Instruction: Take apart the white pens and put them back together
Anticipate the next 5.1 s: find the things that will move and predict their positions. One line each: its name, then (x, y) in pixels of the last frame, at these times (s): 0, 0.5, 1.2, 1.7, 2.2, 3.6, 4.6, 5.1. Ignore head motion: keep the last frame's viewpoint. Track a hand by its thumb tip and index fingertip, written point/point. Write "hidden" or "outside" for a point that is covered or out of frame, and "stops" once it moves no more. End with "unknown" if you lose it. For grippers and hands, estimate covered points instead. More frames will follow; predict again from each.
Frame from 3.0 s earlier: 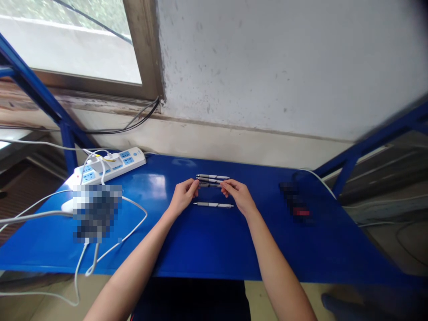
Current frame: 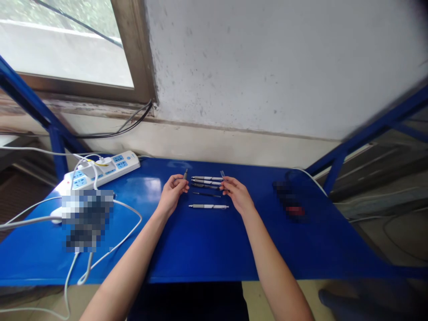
black translucent pen: (185, 176) (187, 180) (187, 180) (187, 178) (188, 181) (201, 185) (195, 179) (202, 183)
thin black pen refill: (207, 194) (207, 194) (207, 194) (207, 194) (206, 193) (207, 185) (200, 175) (205, 182)
left hand: (187, 181)/(184, 177) (191, 183)/(187, 180) (190, 182)/(189, 177) (186, 179)/(189, 178) (186, 178)/(188, 181) (193, 183)/(193, 196) (189, 179)/(191, 183) (191, 181)/(193, 188)
right hand: (224, 183)/(224, 179) (222, 183)/(223, 181) (228, 181)/(228, 179) (227, 185)/(226, 181) (213, 194)/(212, 196) (217, 186)/(215, 190) (233, 178)/(229, 181) (225, 181)/(218, 184)

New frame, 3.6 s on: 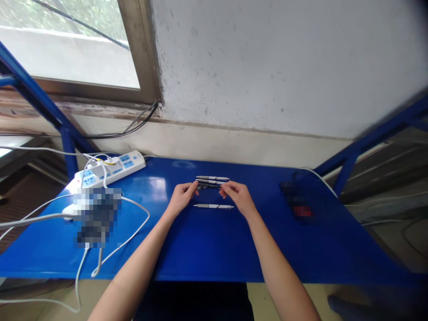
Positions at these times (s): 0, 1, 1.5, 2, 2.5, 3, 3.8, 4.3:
black translucent pen: (206, 185) (200, 178) (207, 182) (210, 186) (211, 186) (211, 183) (211, 187) (210, 183)
thin black pen refill: (212, 185) (206, 175) (210, 181) hidden hidden hidden hidden hidden
left hand: (198, 182)/(198, 196) (194, 179)/(196, 182) (196, 181)/(198, 187) (199, 182)/(198, 194) (198, 181)/(198, 192) (201, 186)/(200, 181) (201, 185)/(201, 187) (198, 184)/(198, 181)
right hand: (222, 186)/(220, 189) (238, 178)/(234, 181) (230, 181)/(223, 184) (224, 184)/(220, 185) (225, 181)/(222, 188) (227, 181)/(224, 186) (226, 181)/(223, 187) (225, 181)/(221, 188)

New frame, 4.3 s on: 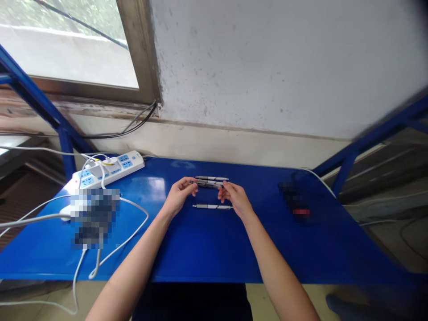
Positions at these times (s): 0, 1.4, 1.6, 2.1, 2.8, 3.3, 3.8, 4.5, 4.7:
black translucent pen: (209, 184) (208, 191) (210, 194) (211, 202) stops
left hand: (197, 185)/(197, 181) (203, 193)/(206, 192) (203, 196)/(205, 197) (209, 207)/(210, 200) (197, 187)/(196, 181) (197, 185)/(196, 194) (201, 188)/(200, 186) (199, 186)/(200, 193) (201, 189)/(201, 183)
right hand: (224, 182)/(219, 189) (220, 186)/(213, 187) (222, 185)/(219, 186) (222, 191)/(220, 188) (225, 184)/(222, 187) stops

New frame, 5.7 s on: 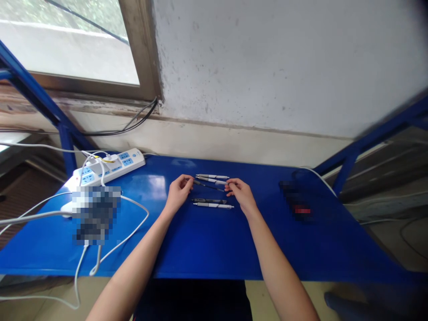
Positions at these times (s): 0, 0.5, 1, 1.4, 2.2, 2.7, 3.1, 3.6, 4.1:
black translucent pen: (202, 184) (191, 179) stops
right hand: (228, 182)/(227, 182) (228, 182)/(229, 182) (232, 179)/(229, 177) (233, 178)/(228, 177) (230, 179)/(227, 178) (229, 180)/(230, 179) (228, 181)/(231, 180) (237, 183)/(238, 183) (229, 183)/(227, 181)

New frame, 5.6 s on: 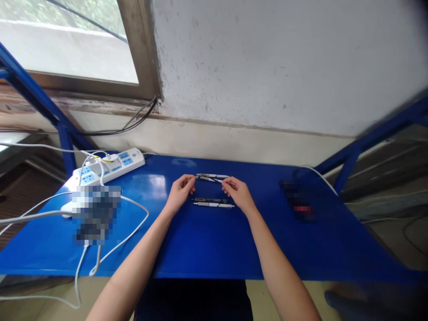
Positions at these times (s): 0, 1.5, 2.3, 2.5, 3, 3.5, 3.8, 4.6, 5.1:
black translucent pen: (198, 177) (198, 178) (202, 177) (207, 179) (209, 182) (209, 185) (210, 182) stops
left hand: (197, 178)/(197, 179) (196, 179)/(195, 177) (191, 174)/(192, 178) (195, 176)/(195, 182) (199, 180)/(197, 185) (197, 178)/(193, 193) (201, 181)/(199, 183) (199, 179)/(199, 186) (198, 179)/(199, 181)
right hand: (223, 183)/(223, 185) (238, 182)/(241, 182) (229, 179)/(222, 183) (226, 180)/(221, 181) (224, 181)/(219, 183) (225, 181)/(220, 182) (225, 180)/(220, 182) stops

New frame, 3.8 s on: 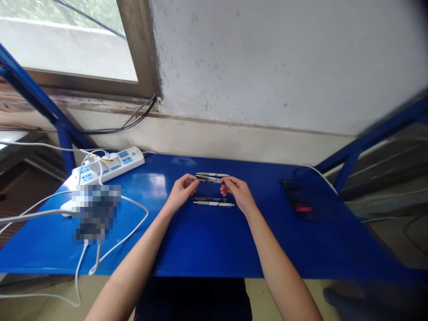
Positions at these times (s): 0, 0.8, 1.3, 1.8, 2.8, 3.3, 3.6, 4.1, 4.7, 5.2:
black translucent pen: (209, 181) (210, 180) (210, 179) (210, 180) (211, 178) (211, 180) (212, 183) (212, 195) (214, 196) (210, 192)
left hand: (201, 180)/(199, 182) (198, 179)/(198, 185) (198, 178)/(199, 181) (198, 178)/(197, 185) (199, 180)/(199, 178) (199, 183)/(199, 180) (204, 187)/(204, 184) (205, 195)/(206, 195) (212, 205)/(214, 194) (197, 181)/(198, 175)
right hand: (225, 179)/(220, 181) (226, 179)/(221, 180) (227, 178)/(222, 180) (227, 178)/(222, 180) (235, 175)/(226, 176) (234, 177)/(230, 179) (232, 175)/(221, 178) (228, 182)/(226, 179) (224, 183)/(221, 183) (222, 182)/(220, 182)

